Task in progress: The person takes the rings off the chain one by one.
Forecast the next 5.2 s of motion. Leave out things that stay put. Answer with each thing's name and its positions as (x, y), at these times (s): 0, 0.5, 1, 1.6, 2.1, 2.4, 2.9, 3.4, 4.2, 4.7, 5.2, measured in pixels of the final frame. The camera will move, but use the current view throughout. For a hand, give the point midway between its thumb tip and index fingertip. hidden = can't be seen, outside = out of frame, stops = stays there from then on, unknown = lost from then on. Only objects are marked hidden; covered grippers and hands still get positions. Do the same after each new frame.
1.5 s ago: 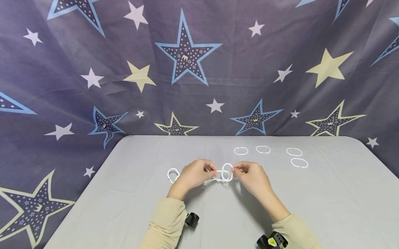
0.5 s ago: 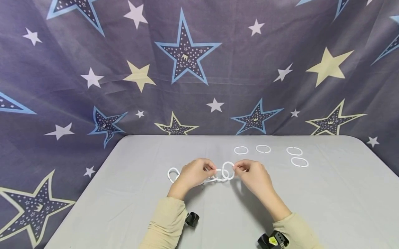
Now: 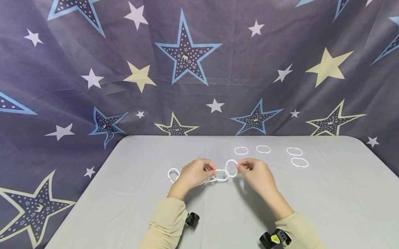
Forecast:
white plastic ring: (232, 168) (237, 165) (247, 160) (257, 157) (268, 155) (272, 156) (273, 159) (272, 161) stops
right hand: (233, 164) (239, 161) (248, 157) (259, 154) (269, 154) (273, 155) (274, 159) (274, 163) (273, 167) (273, 165) (273, 163)

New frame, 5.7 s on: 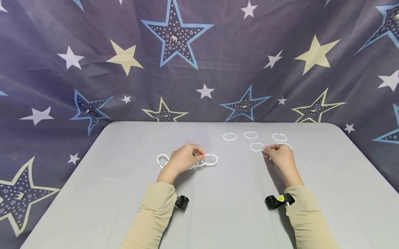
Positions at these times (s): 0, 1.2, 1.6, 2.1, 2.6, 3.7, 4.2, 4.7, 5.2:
right hand: (260, 148) (246, 141) (238, 143) (228, 148) (222, 151) (208, 160) (200, 163) (197, 163) (196, 163)

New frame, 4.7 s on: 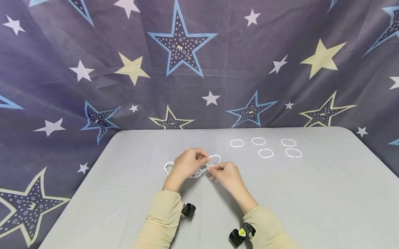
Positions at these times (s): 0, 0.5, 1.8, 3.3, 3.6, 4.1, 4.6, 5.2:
white plastic ring: (214, 160) (213, 160) (207, 160) (201, 162) (201, 163) stops
left hand: (206, 158) (206, 158) (200, 155) (196, 155) stops

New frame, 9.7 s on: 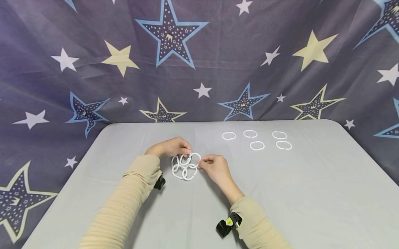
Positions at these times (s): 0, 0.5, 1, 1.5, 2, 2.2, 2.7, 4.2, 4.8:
white plastic ring: (185, 159) (186, 160) (183, 159) (182, 156) (183, 149) (185, 148) (189, 145) (207, 136) (213, 138)
chain of white plastic rings: (185, 170) (186, 171) (186, 171) (186, 171) (186, 171) (186, 171) (187, 172) (195, 170) (197, 167)
left hand: (186, 154) (186, 155) (183, 154) (183, 151) (181, 144) (180, 143) (183, 139) (198, 133) (205, 134)

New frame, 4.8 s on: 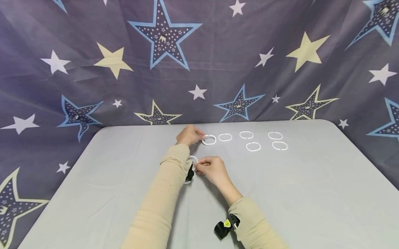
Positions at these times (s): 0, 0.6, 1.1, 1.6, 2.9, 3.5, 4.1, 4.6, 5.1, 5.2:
chain of white plastic rings: (193, 169) (189, 172) (183, 173) (182, 173) (184, 173) (184, 173) (184, 173) (184, 172) stops
left hand: (201, 136) (200, 132) (195, 132) (189, 144) (181, 165) (182, 168) (182, 168) (182, 166) (180, 163) (180, 163)
right hand: (192, 166) (193, 166) (192, 166) (192, 166) (192, 165) (192, 165) (193, 163) (194, 161) stops

